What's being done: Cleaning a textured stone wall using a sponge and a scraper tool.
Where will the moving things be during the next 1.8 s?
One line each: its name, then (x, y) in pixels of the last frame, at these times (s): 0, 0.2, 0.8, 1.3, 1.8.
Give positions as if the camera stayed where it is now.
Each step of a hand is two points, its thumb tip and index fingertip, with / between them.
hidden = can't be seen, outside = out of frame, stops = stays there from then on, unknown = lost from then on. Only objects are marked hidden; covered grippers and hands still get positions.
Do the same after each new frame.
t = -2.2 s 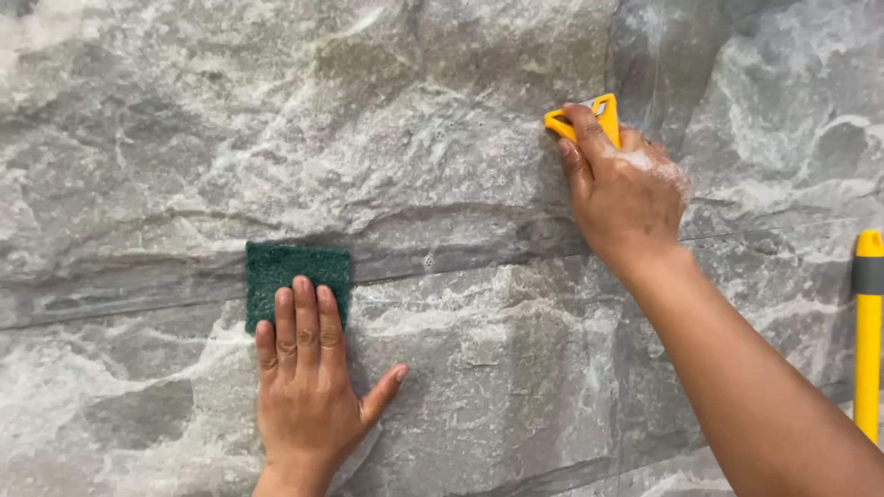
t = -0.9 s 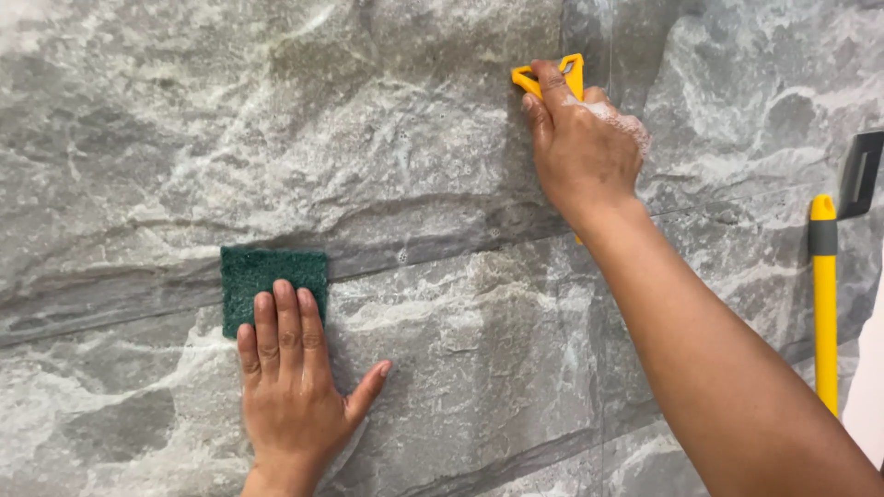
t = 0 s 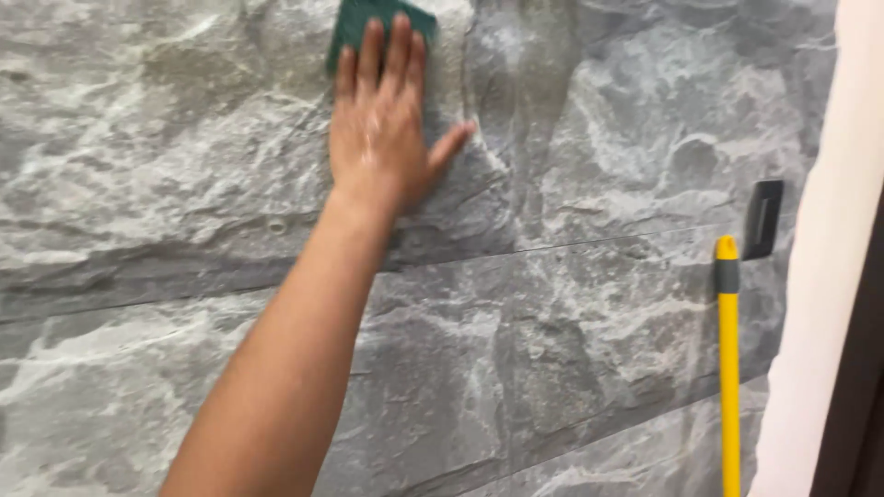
green scouring pad: (381, 36) (468, 122) (228, 231) (223, 233) (219, 231)
left hand: (475, 136)/(415, 45) (529, 215)/(485, 119) (339, 327)/(277, 236) (333, 333)/(271, 240) (328, 334)/(268, 241)

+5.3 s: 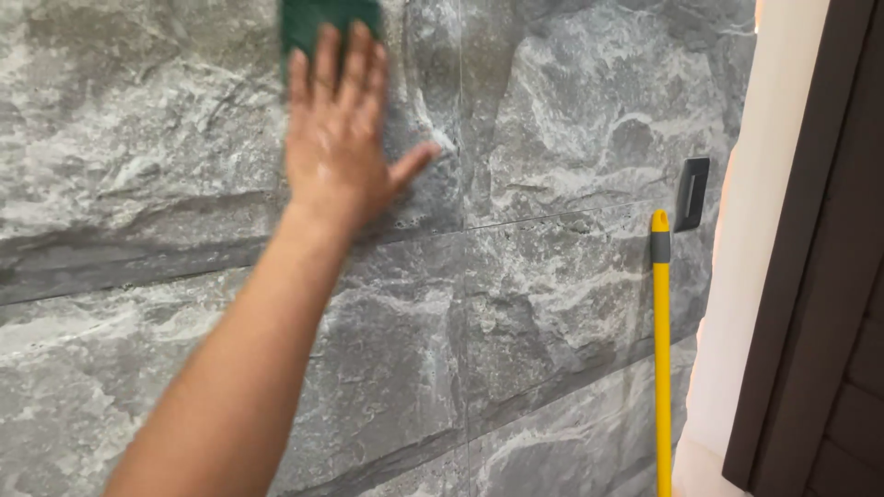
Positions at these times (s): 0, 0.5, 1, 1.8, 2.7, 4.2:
green scouring pad: (330, 28) (452, 69) (351, 237) (322, 257) stops
yellow scraper: hidden hidden (586, 374) (524, 174) (520, 163) (519, 190)
left hand: (440, 152)/(388, 46) (507, 187)/(478, 95) (397, 328)/(383, 254) (377, 345)/(357, 269) stops

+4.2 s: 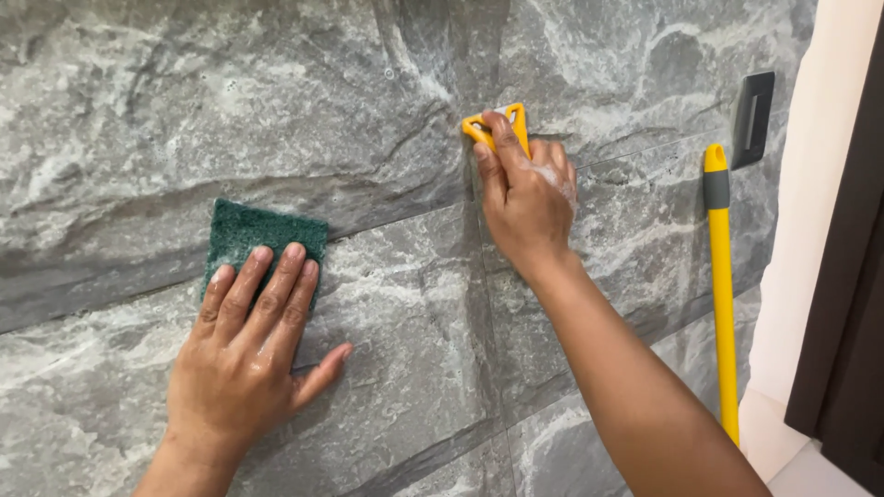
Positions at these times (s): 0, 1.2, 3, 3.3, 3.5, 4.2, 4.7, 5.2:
green scouring pad: (265, 250) (489, 184) (49, 286) (181, 277) (412, 263) (269, 303) outside outside
yellow scraper: (503, 144) hidden hidden hidden hidden (415, 359) (308, 307) (309, 297)
left hand: (347, 346)/(312, 266) (539, 256)/(504, 175) (217, 276)/(43, 262) (330, 280)/(194, 268) (490, 315)/(407, 248) (343, 361)/(257, 290) (70, 453)/outside (98, 487)/outside

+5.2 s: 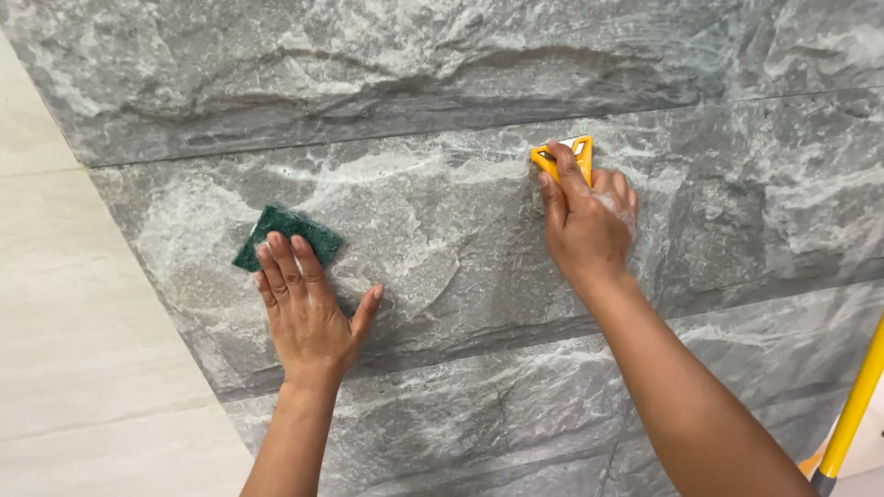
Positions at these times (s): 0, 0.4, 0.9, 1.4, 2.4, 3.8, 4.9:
green scouring pad: (287, 244) (288, 247) (285, 256) (299, 277) (296, 295) (294, 290) (441, 283)
yellow scraper: (569, 171) (562, 203) (481, 272) (485, 267) (489, 269) (464, 276) (387, 285)
left hand: (378, 286)/(293, 238) (383, 291)/(295, 248) (379, 295)/(289, 251) (377, 319)/(308, 280) (374, 338)/(308, 290) (369, 334)/(305, 287) (404, 315)/(404, 300)
right hand: (543, 180)/(552, 147) (532, 218)/(538, 187) (459, 289)/(457, 255) (463, 278)/(463, 244) (464, 283)/(473, 257) (443, 290)/(452, 261) (430, 306)/(438, 267)

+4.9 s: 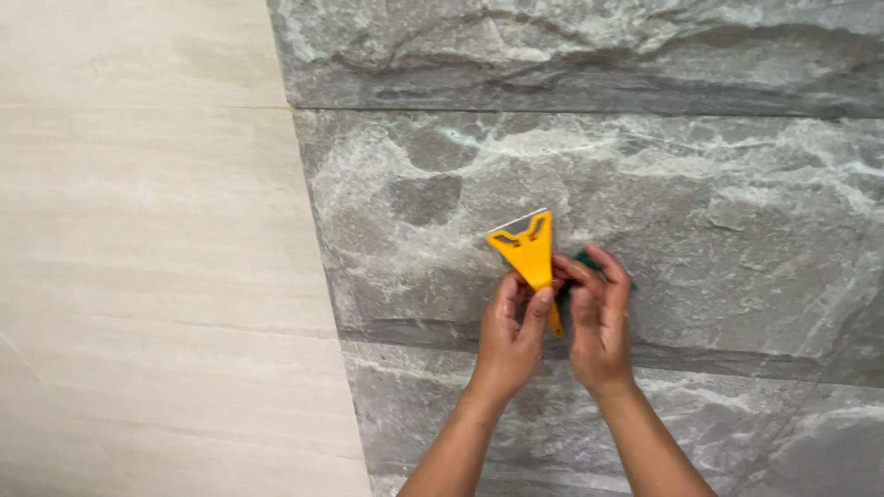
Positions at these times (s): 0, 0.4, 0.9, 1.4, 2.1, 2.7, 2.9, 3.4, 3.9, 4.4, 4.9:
green scouring pad: (591, 271) (603, 283) (551, 244) (513, 250) (627, 250) (584, 266) (557, 292) (545, 265) (625, 238) (743, 184) (864, 143)
yellow scraper: (532, 261) (384, 202) (418, 209) (421, 220) (425, 218) (423, 220) (423, 216) (421, 218) (424, 214) (427, 215) (352, 176)
left hand: (545, 294)/(544, 281) (411, 217)/(390, 221) (420, 229)/(401, 234) (421, 238)/(401, 237) (423, 239)/(403, 242) (421, 240)/(403, 242) (419, 238)/(402, 239) (419, 237)/(403, 236) (424, 239)/(407, 239) (425, 239)/(407, 239) (362, 202)/(342, 211)
right hand: (575, 291)/(589, 254) (565, 285)/(592, 263) (539, 261)/(565, 223) (529, 254)/(558, 209) (590, 261)/(609, 229) (545, 276)/(604, 238) (532, 291)/(588, 255) (550, 273)/(569, 233) (630, 255)/(640, 214) (708, 207)/(758, 169) (803, 164)/(860, 114)

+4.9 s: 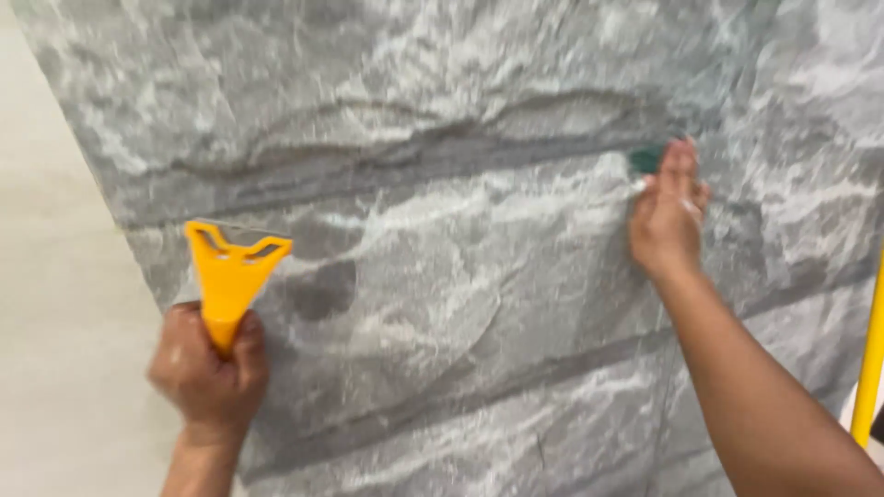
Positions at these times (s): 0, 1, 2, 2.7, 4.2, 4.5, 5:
green scouring pad: (658, 163) (624, 139) (407, 223) (372, 298) (401, 337) stops
yellow scraper: (231, 284) (228, 236) (235, 246) (232, 243) (612, 191) (614, 186) (607, 186)
left hand: (251, 311)/(226, 328) (243, 296)/(223, 324) (240, 285)/(218, 306) (239, 291)/(219, 306) (447, 353)/(410, 326) stops
right hand: (627, 184)/(647, 143) (599, 159)/(629, 120) (397, 270)/(375, 224) (375, 324)/(344, 283) (606, 214)/(622, 177) (606, 210)/(626, 170) (599, 210)/(619, 171)

